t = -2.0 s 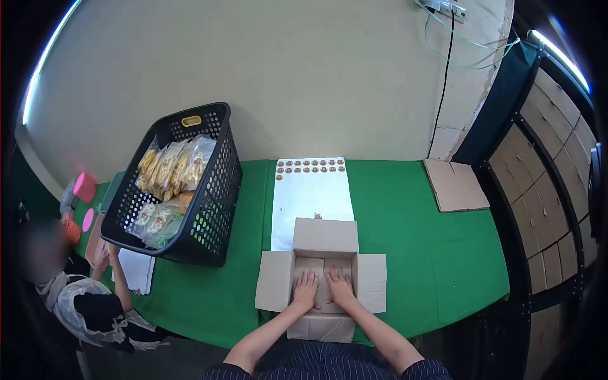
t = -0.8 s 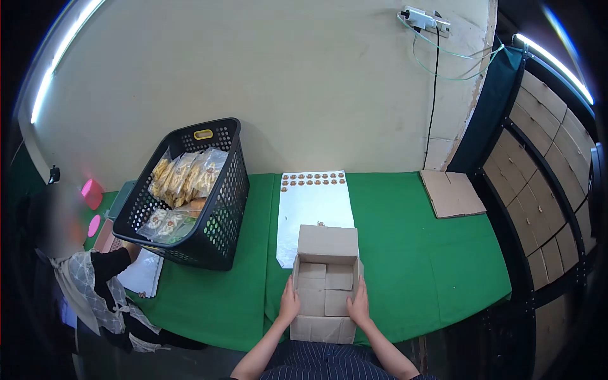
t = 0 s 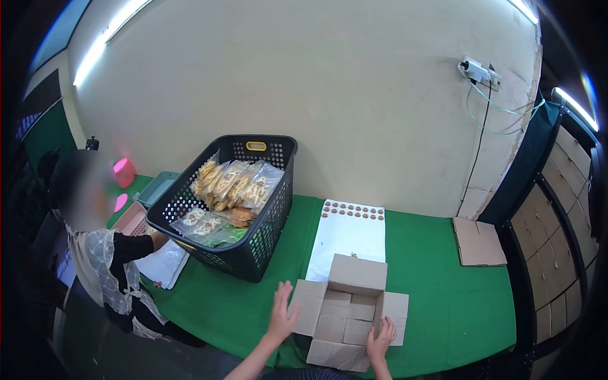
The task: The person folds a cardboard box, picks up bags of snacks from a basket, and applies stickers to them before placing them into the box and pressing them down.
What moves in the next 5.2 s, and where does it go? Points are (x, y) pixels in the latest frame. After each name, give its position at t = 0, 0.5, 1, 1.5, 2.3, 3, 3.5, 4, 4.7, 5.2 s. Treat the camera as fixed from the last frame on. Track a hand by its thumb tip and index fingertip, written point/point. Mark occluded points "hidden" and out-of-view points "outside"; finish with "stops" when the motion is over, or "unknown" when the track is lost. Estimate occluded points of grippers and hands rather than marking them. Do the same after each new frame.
clear bag of yellow snack sticks: (258, 188) (258, 188) (258, 188) (263, 185) (263, 187) (252, 189) (248, 250) (258, 281) (314, 303) (340, 309)
left hand: (298, 305)/(289, 287) (228, 253)/(221, 239) (231, 253)/(225, 242) (233, 254)/(228, 243) (229, 254)/(224, 242) (230, 256)/(224, 242) (212, 258)/(215, 244) (254, 279)/(261, 279) (313, 297)/(312, 293) (340, 303)/(337, 301)
right hand: (372, 330)/(382, 320) (322, 303)/(319, 303) (220, 202)/(222, 198) (246, 215)/(245, 204) (252, 197)/(250, 181) (240, 177)/(243, 177) (266, 267)/(258, 257) (280, 300)/(273, 294) (322, 298)/(318, 295) (348, 304)/(345, 302)

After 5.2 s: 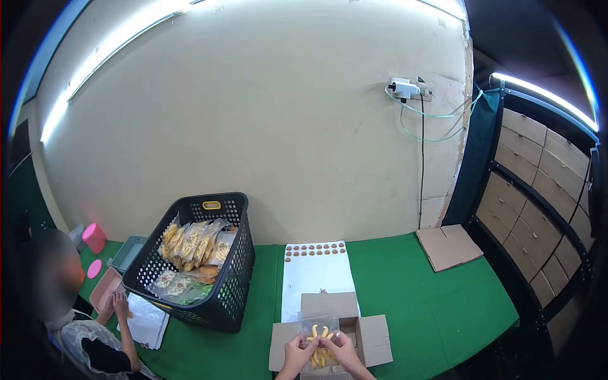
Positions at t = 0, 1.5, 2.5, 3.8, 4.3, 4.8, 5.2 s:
clear bag of yellow snack sticks: (320, 344) (293, 342) (281, 345) (294, 348) (314, 338) (335, 341) (334, 333)
left hand: (317, 339)/(315, 338) (290, 345)/(289, 342) (273, 339)/(278, 341) (289, 355)/(291, 348) (313, 342)/(308, 340) (331, 344)/(331, 338) (333, 334)/(329, 332)
right hand: (325, 338)/(323, 336) (298, 338)/(296, 337) (286, 338)/(284, 339) (300, 353)/(299, 352) (317, 344)/(316, 342) (341, 343)/(339, 340) (335, 339)/(334, 332)

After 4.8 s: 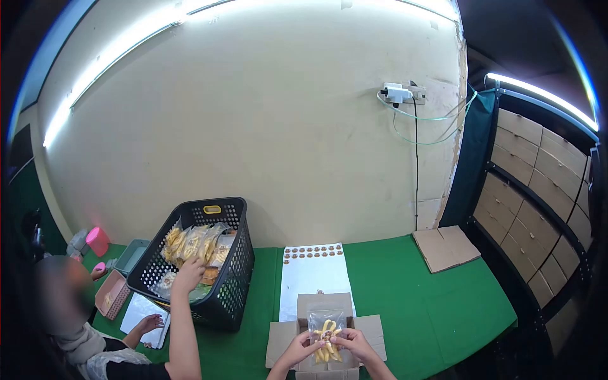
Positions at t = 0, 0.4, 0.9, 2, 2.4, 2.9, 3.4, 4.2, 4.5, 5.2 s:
clear bag of yellow snack sticks: (327, 338) (326, 331) (328, 332) (309, 341) (295, 355) (278, 345) (300, 333) (315, 352) (319, 349) (320, 345)
left hand: (323, 341)/(323, 336) (325, 332)/(322, 330) (327, 332)/(323, 331) (296, 322)/(303, 328) (296, 336)/(298, 337) (271, 332)/(271, 334) (302, 346)/(290, 331) (313, 342)/(312, 337) (304, 350)/(303, 346) (313, 349)/(312, 344)
right hand: (333, 340)/(331, 338) (327, 336)/(326, 330) (333, 333)/(329, 332) (313, 350)/(314, 344) (300, 337)/(304, 336) (291, 352)/(302, 356) (323, 337)/(325, 343) (318, 334)/(323, 333) (333, 345)/(340, 333) (324, 349)/(331, 336)

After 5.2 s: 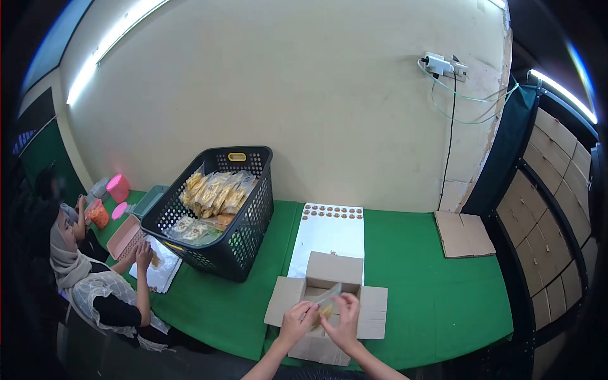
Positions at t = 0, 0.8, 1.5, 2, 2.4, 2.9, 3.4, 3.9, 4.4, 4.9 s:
clear bag of yellow snack sticks: (323, 307) (326, 320) (383, 305) (365, 309) (371, 313) (356, 319) (320, 313) (316, 309) stops
left hand: (315, 310)/(315, 304) (323, 305)/(322, 312) (374, 332)/(368, 311) (349, 319)/(351, 317) (358, 324)/(359, 336) (351, 336)/(346, 336) (304, 321)/(296, 308) (304, 320)/(296, 308) (302, 318)/(293, 307) (259, 292)/(262, 290)
right hand: (325, 312)/(336, 299) (338, 329)/(346, 326) (387, 308)/(380, 310) (372, 322)/(372, 331) (376, 323)/(372, 330) (360, 338)/(355, 331) (317, 321)/(330, 303) (312, 320)/(308, 308) stops

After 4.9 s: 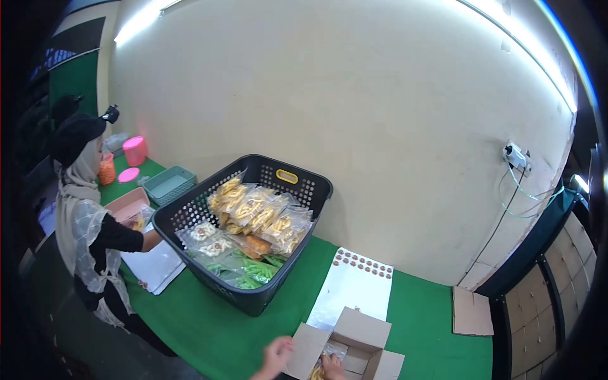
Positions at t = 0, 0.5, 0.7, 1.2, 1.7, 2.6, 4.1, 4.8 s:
clear bag of yellow snack sticks: (286, 228) (286, 228) (286, 228) (286, 228) (284, 225) (310, 243) (372, 368) (369, 373)
left hand: (287, 345)/(291, 343) (219, 285)/(215, 271) (219, 284)/(218, 272) (222, 284)/(220, 276) (224, 285)/(222, 279) (221, 282)/(216, 273) (374, 370)/(367, 370) (368, 376)/(360, 379)
right hand: (316, 369)/(319, 357) (320, 372)/(326, 349) (320, 374)/(327, 351) (274, 227)/(282, 222) (277, 224)/(307, 206) (306, 258)/(307, 243) (375, 373)/(377, 365) (376, 373)/(373, 370)

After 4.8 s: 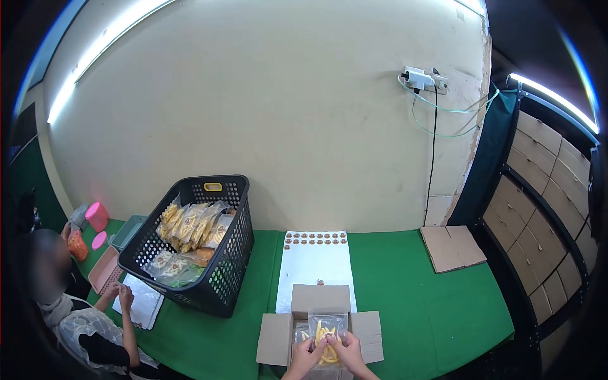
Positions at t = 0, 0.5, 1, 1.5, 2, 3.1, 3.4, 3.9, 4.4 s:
clear bag of yellow snack sticks: (328, 339) (324, 343) (325, 351) (327, 354) (334, 363) (324, 368) (317, 367) (307, 361) (303, 354)
left hand: (324, 342)/(320, 347) (320, 347)/(318, 350) (322, 351)/(321, 349) (321, 360)/(319, 356) (329, 365)/(324, 363) (319, 361)/(321, 359) (316, 362)/(318, 359) (307, 363)/(307, 359) (302, 356)/(303, 350)
right hand: (331, 338)/(329, 335) (331, 341)/(326, 341) (334, 348)/(329, 349) (327, 355)/(334, 348) (341, 358)/(342, 356) (330, 367)/(331, 365) (325, 366)/(325, 364) (316, 358)/(316, 356) (310, 347)/(310, 348)

